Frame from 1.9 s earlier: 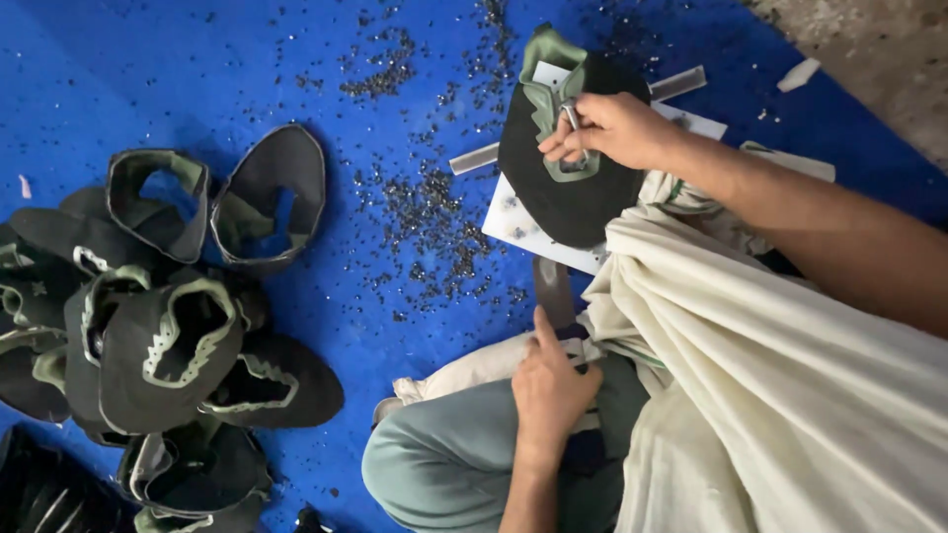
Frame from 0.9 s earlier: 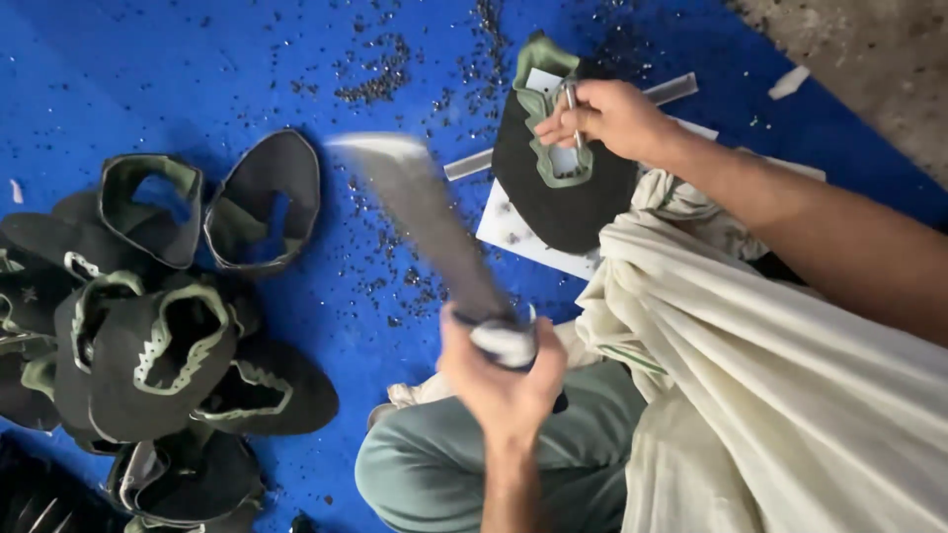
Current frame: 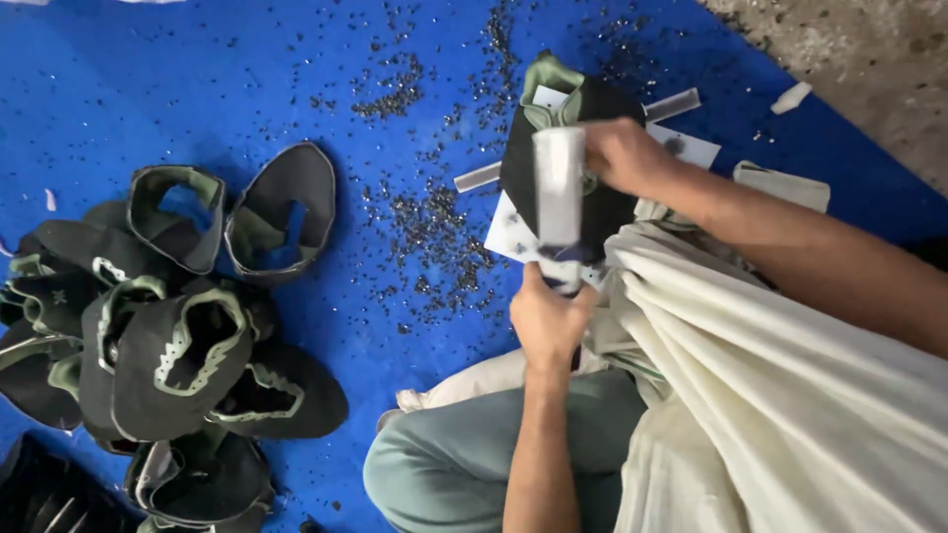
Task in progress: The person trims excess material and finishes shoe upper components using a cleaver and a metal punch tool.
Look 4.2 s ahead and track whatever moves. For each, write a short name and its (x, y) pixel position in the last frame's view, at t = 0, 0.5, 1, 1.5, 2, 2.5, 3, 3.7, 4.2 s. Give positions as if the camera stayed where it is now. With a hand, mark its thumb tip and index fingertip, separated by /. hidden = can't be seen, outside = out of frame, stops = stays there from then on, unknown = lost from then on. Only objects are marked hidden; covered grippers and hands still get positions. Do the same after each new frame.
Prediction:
flat metal cleaver with cloth-wrapped handle: (560, 231) (546, 239) (440, 431) (476, 272) (497, 341) (487, 394) (439, 435) (528, 216) (483, 229)
small metal punch: (573, 130) (562, 127) (564, 72) (543, 105) (537, 185) (532, 146) (538, 124) (526, 120) (518, 117)
left hand: (580, 284)/(548, 266) (568, 274)/(541, 258) (557, 284)/(514, 294) (544, 316)/(511, 319) (534, 328)/(511, 327) (537, 310)/(501, 319) (519, 319)/(491, 324) (549, 266)/(521, 267) (541, 260)/(502, 262)
right hand: (564, 144)/(551, 135) (565, 117)/(554, 117) (560, 82)/(554, 89) (546, 95)/(540, 100) (537, 185)/(526, 182) (530, 155)/(524, 160) (530, 129)/(524, 134) (522, 130)/(514, 124) (524, 112)/(516, 104)

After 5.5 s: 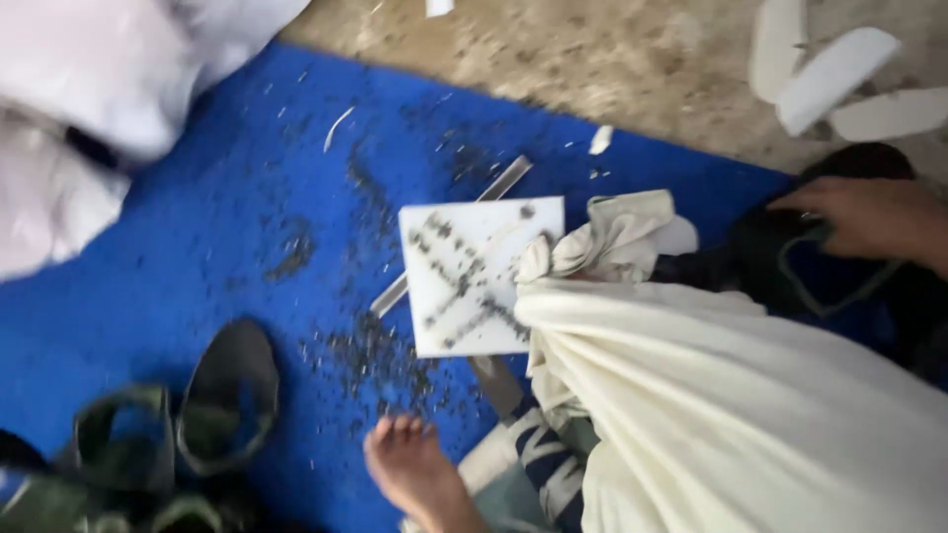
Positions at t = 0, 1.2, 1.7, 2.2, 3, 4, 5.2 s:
flat metal cleaver with cloth-wrapped handle: (530, 437) (530, 437) (530, 437) (530, 437) (530, 437) (500, 457) (464, 364)
small metal punch: (807, 218) hidden (525, 260) (547, 187) (537, 278) (452, 249) (460, 266)
black shoe upper with green trim: (832, 259) (397, 273) (449, 275) (431, 250) (456, 281) stops
left hand: (365, 440)/(386, 425) (354, 307)/(347, 299) (459, 355)/(455, 316) (429, 325)/(387, 302) (480, 353)/(484, 301) (536, 469)/(457, 436) (504, 388)/(468, 391)
right hand: (834, 241)/(782, 212) (462, 247)/(473, 204) (532, 253)/(485, 248) (554, 192)/(523, 179) (546, 269)/(498, 258) (461, 257)/(453, 261) (458, 259)/(443, 261)

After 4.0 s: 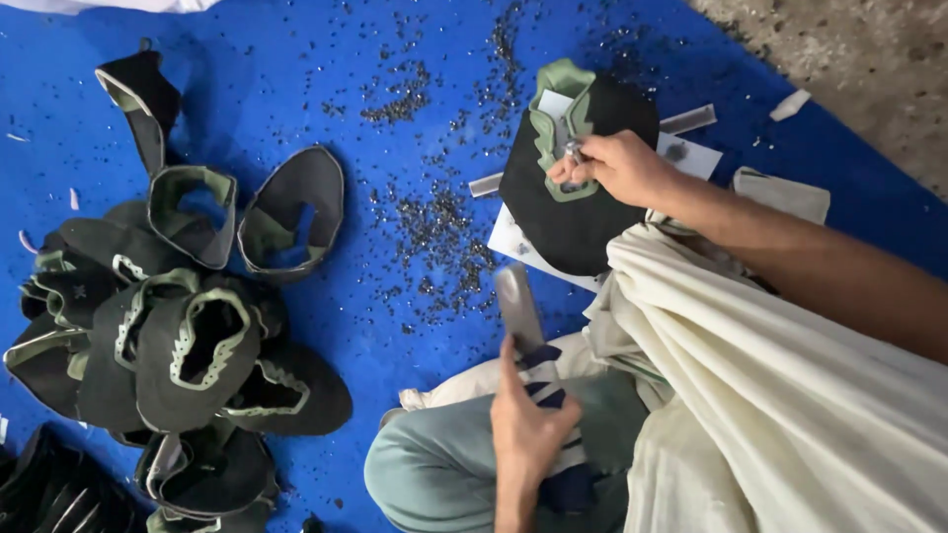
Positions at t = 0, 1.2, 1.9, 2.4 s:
flat metal cleaver with cloth-wrapped handle: (539, 370) (550, 268) (552, 253) (557, 224)
small metal punch: (573, 154) (575, 175) (587, 126) hidden
left hand: (571, 395)/(505, 334) (581, 308)/(546, 295) (584, 293)/(553, 274) (585, 276)/(549, 259)
right hand: (578, 166)/(567, 167) (577, 166)/(560, 163) (576, 117)/(568, 125) (567, 115)/(558, 111)

